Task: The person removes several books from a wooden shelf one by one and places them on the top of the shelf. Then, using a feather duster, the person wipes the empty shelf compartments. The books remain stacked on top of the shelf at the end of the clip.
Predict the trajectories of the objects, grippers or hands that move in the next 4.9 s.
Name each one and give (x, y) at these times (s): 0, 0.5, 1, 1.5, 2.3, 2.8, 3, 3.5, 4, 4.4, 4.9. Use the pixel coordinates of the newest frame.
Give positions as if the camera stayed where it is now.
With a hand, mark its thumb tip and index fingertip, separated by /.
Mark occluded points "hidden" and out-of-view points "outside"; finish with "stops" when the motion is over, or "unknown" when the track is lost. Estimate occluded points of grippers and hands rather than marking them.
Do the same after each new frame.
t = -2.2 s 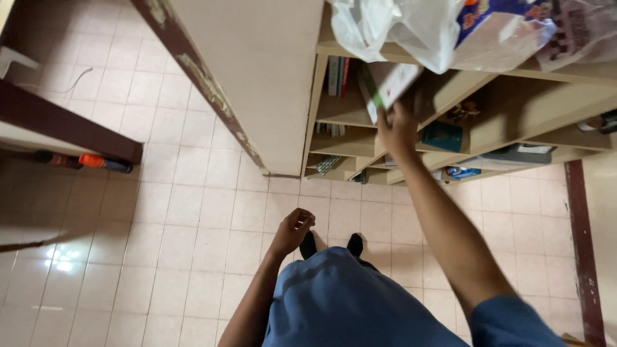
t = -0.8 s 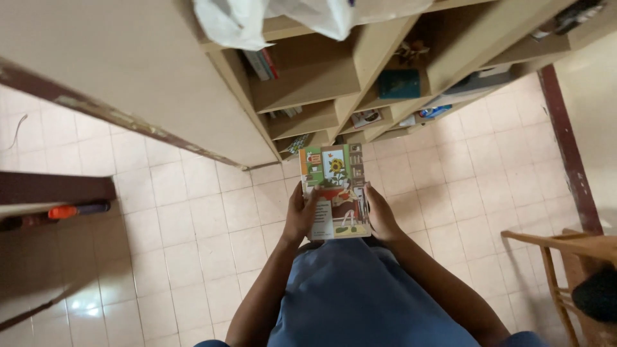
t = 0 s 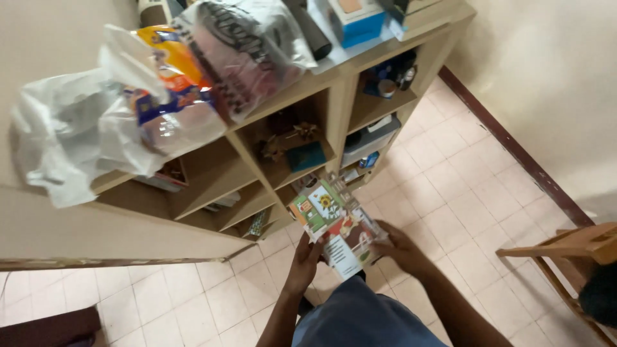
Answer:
illustrated book with sunflower cover: (337, 225) (517, 29) outside outside hidden hidden hidden hidden hidden hidden hidden
red and white guide book: (172, 173) (172, 173) (172, 173) (172, 173) (172, 173) (172, 173) (172, 173) (180, 170) (186, 167) (182, 169) (207, 174)
left hand: (324, 239)/(323, 221) (362, 237)/(367, 236) (349, 239)/(352, 237) (346, 238)/(350, 239) (275, 280)/(277, 276) (249, 311)/(253, 308) (247, 314)/(248, 312) (247, 310)/(248, 307) (245, 304)/(246, 301) (247, 303)/(248, 299) (241, 292)/(237, 283)
right hand: (372, 245)/(362, 228) (549, 63)/(551, 28) outside (512, 2)/(507, 6) (308, 227)/(316, 232) (213, 195)/(208, 190) (187, 190)/(188, 183) (176, 176)/(184, 175) (193, 186)/(198, 172) (186, 185)/(195, 182) (227, 202)/(240, 212)

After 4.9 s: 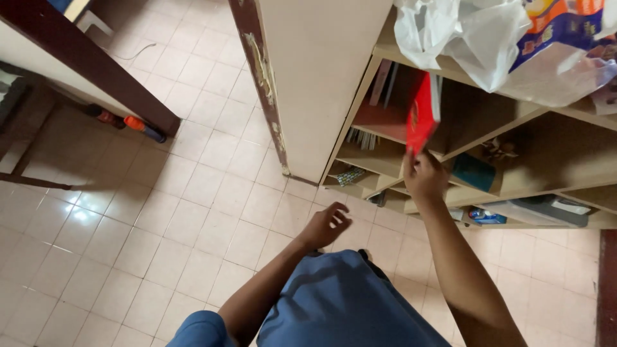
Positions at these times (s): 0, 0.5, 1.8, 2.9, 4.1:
red and white guide book: (423, 112) (390, 209) outside outside hidden
left hand: (350, 222)/(348, 212) (391, 222)/(390, 217) (518, 285)/(505, 287) (491, 275)/(486, 279) (371, 240)/(364, 234)
right hand: (411, 147)/(412, 165) (396, 258)/(410, 235) outside outside (419, 260)/(412, 255)

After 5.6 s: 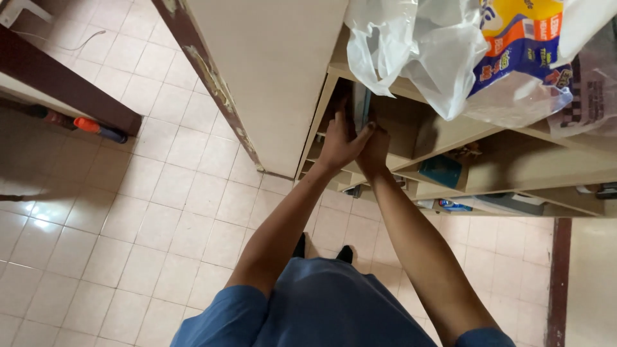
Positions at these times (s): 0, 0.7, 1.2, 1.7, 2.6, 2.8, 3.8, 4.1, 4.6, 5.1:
light blue book bundle: (361, 106) (367, 187) (425, 243) (549, 304) outside outside hidden hidden hidden hidden
left hand: (375, 122)/(344, 98) (363, 201)/(352, 179) (417, 247)/(408, 226) (522, 285)/(528, 258) (475, 282)/(469, 282) (486, 282)/(475, 282) outside/(439, 337) outside outside outside
right hand: (354, 129)/(360, 138) (377, 207)/(387, 180) (413, 262)/(424, 257) (529, 325)/(513, 294) outside outside outside outside outside outside

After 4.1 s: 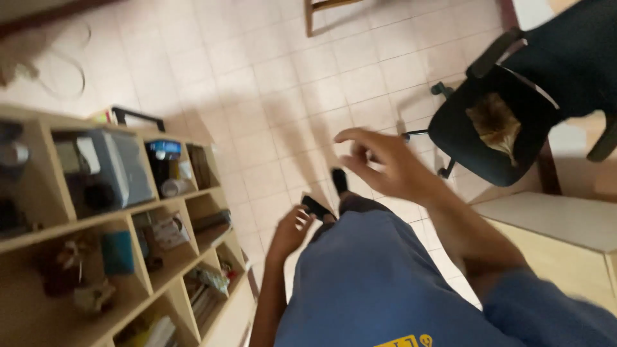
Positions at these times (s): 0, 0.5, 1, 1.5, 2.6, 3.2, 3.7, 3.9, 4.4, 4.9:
brown feather duster: (496, 125) (496, 125) (496, 125) (496, 125) (493, 131) (513, 106) (408, 166) (375, 217) (326, 283) (294, 313)
left hand: (314, 217)/(308, 209) (354, 187)/(341, 187) (456, 148)/(431, 150) (466, 111)/(452, 105) (489, 98)/(476, 104) (503, 85)/(488, 81) (375, 184)/(364, 184) (338, 237)/(336, 242) (305, 311)/(305, 312) outside
right hand: (343, 161)/(332, 139) (454, 218)/(454, 222) (494, 215)/(486, 219) (494, 181)/(487, 185) (506, 171)/(502, 167) (544, 136)/(532, 131) (459, 157)/(444, 141) (425, 197)/(419, 193) (354, 247)/(362, 236) (311, 274)/(314, 264)

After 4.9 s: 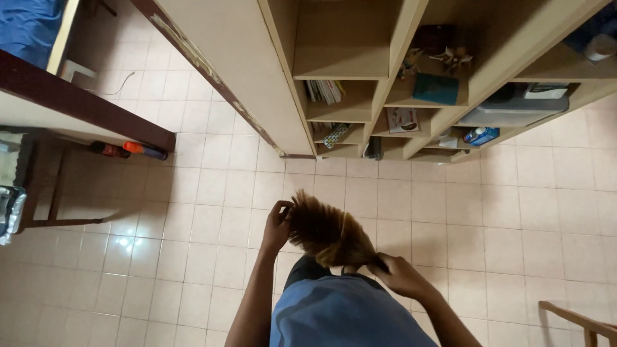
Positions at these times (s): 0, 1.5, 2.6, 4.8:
brown feather duster: (330, 234) (340, 71) (372, 53) (307, 65)
left hand: (292, 210)/(294, 209) (270, 188)/(273, 195) (267, 192)/(271, 198) unknown
right hand: (366, 267)/(367, 268) (352, 130)/(354, 136) (392, 94)/(391, 106) (326, 90)/(329, 99)

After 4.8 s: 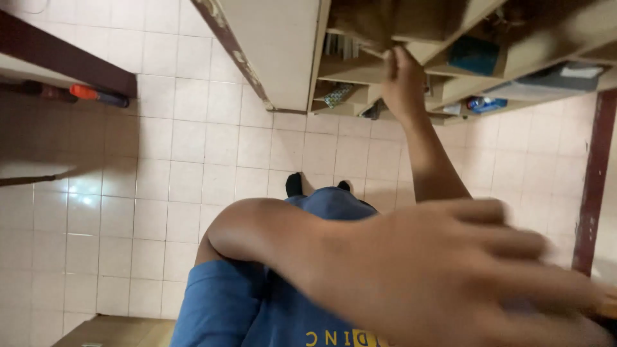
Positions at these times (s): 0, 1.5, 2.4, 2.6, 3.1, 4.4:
brown feather duster: (371, 19) (431, 3) (398, 5) (419, 9) (413, 24) (362, 55)
right hand: (387, 55)/(385, 66) (424, 50)/(435, 52) (404, 63)/(400, 73) (424, 68)/(416, 75) (410, 79)/(409, 88) (384, 135)/(372, 149)

